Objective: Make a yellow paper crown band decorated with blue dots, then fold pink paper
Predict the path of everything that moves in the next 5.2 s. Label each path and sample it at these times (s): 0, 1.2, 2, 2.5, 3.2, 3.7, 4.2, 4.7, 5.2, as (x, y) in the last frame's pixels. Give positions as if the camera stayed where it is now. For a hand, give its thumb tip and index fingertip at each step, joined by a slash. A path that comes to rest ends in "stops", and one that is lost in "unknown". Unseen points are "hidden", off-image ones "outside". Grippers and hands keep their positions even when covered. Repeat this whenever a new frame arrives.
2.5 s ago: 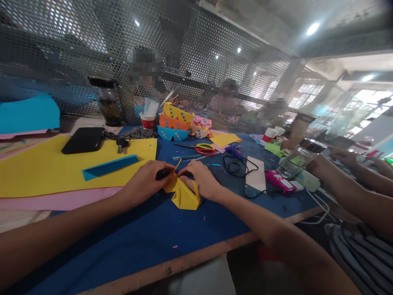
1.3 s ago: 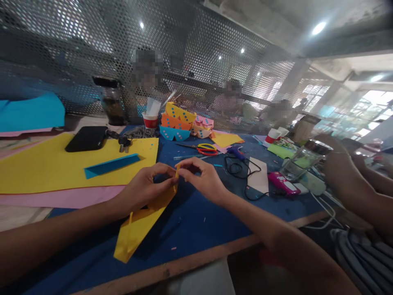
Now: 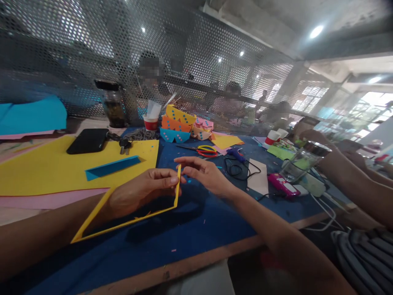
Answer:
yellow folded paper glasses-shaped band: (136, 220) (184, 170) (172, 176) (170, 165) (159, 151) (160, 154) (159, 155) (160, 160) (166, 166)
left hand: (182, 180)/(182, 185) (170, 159)/(174, 172) (175, 178)/(177, 178) (173, 180)/(177, 181) (167, 184)/(175, 187) (169, 189)/(176, 193) (169, 184)/(176, 186) (169, 177)/(176, 178) (171, 190)/(179, 191)
right hand: (182, 170)/(175, 163) (194, 163)/(194, 162) (182, 174)/(183, 175) (177, 178)/(181, 180) (179, 181)/(180, 188) (179, 184)/(182, 189) (179, 176)/(181, 184) (181, 174)/(180, 174) (186, 169)/(186, 158)

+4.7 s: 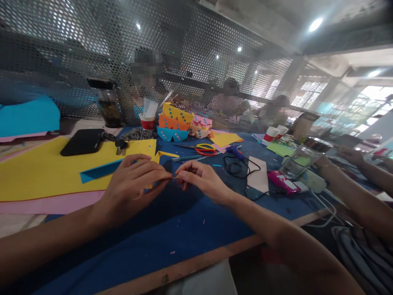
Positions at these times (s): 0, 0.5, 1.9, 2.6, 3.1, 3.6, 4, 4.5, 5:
yellow folded paper glasses-shaped band: (156, 160) (163, 166) (155, 233) (161, 220) (151, 221) (151, 224) stops
left hand: (166, 178)/(173, 179) (168, 191)/(177, 192) (172, 177)/(170, 180) (173, 177)/(174, 179) (172, 176)/(174, 179) (172, 178)/(171, 180) (172, 177)/(170, 180) (171, 180)/(172, 182) (172, 180)/(173, 183)
right hand: (178, 174)/(178, 174) (184, 169)/(184, 157) (178, 175)/(181, 173) (178, 175)/(180, 177) (179, 170)/(177, 174) (173, 178)/(178, 179) (174, 179)/(176, 179) (178, 182)/(177, 186) (174, 177)/(178, 176)

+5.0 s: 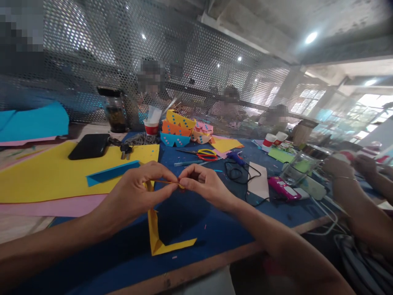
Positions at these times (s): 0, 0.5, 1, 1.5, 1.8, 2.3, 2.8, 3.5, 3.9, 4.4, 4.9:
yellow folded paper glasses-shaped band: (154, 227) (153, 229) (153, 229) (153, 228) (150, 228) (146, 228) (147, 232) (158, 237) (159, 237) (161, 230) (161, 229)
right hand: (178, 182)/(181, 180) (175, 189)/(180, 183) (176, 187)/(179, 187) (181, 184)/(184, 191) (182, 185)/(183, 191) (178, 184)/(181, 188) (183, 177)/(182, 186) (182, 184)/(184, 189) (183, 187)/(185, 190) (180, 181)/(183, 188) (181, 177)/(182, 186)

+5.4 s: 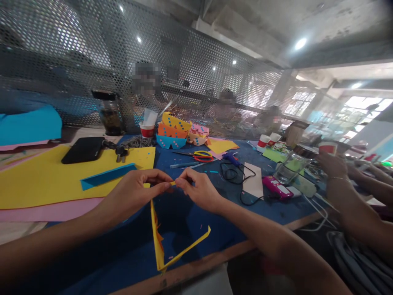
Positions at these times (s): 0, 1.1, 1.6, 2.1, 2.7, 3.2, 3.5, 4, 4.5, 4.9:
yellow folded paper glasses-shaped band: (157, 232) (147, 193) (152, 194) (149, 196) (148, 190) (149, 189) (149, 190) (149, 190) (149, 192) (150, 194)
left hand: (174, 184)/(174, 185) (153, 166)/(151, 167) (160, 167)/(158, 165) (170, 193)/(167, 195) (171, 188)/(168, 187) (172, 186)/(170, 185) (172, 186)/(170, 186) (170, 188)/(171, 187) (167, 190)/(171, 191) (169, 192)/(172, 193)
right hand: (175, 180)/(180, 186) (179, 186)/(177, 185) (177, 184)/(179, 182) (179, 178)/(179, 180) (180, 182)/(180, 181) (179, 184)/(178, 184) (178, 186)/(176, 184) (176, 187)/(176, 185) (176, 187)/(177, 187) (180, 190)/(178, 191)

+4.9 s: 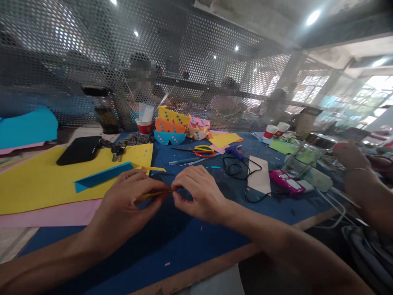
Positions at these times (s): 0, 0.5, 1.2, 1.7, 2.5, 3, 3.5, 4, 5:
yellow folded paper glasses-shaped band: (142, 196) (143, 196) (143, 197) (144, 193) (146, 194) (149, 185) (151, 181) (157, 182) (168, 186)
left hand: (163, 192)/(168, 193) (161, 192)/(165, 192) (162, 193)/(169, 189) (162, 188)/(163, 188) (164, 191)/(165, 188) (143, 175)/(155, 175) (151, 171)/(156, 171) (152, 173)/(159, 174) (159, 182)/(169, 179)
right hand: (176, 190)/(174, 192) (172, 192)/(172, 191) (173, 186)/(175, 188) (176, 181)/(178, 185) (173, 183)/(177, 184) (181, 173)/(182, 175) (184, 168)/(186, 172) (191, 159)/(186, 166) (190, 161)/(184, 163)

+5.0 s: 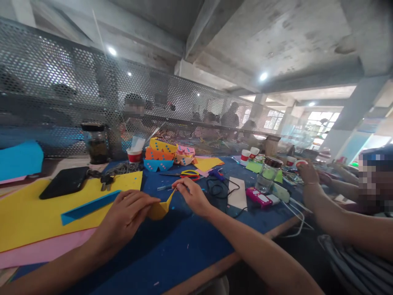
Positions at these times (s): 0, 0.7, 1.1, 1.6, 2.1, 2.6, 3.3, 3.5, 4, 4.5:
yellow folded paper glasses-shaped band: (158, 210) (153, 218) (152, 218) (154, 224) (158, 217) stops
left hand: (151, 205)/(159, 203) (144, 205)/(152, 199) (132, 205)/(140, 200) (131, 209)/(138, 204) (134, 210)/(140, 203) (132, 208)/(137, 203) (123, 200)/(127, 199) (126, 202)/(129, 201) (131, 207)/(133, 206) (133, 211)/(137, 211)
right hand: (178, 185)/(172, 187) (182, 181)/(179, 184) (177, 187)/(175, 194) (165, 215)/(164, 213) (170, 208)/(168, 206) (173, 205)/(170, 205) (183, 192)/(181, 194) (181, 195)/(180, 197) (175, 202)/(175, 206) (174, 204)/(173, 208)

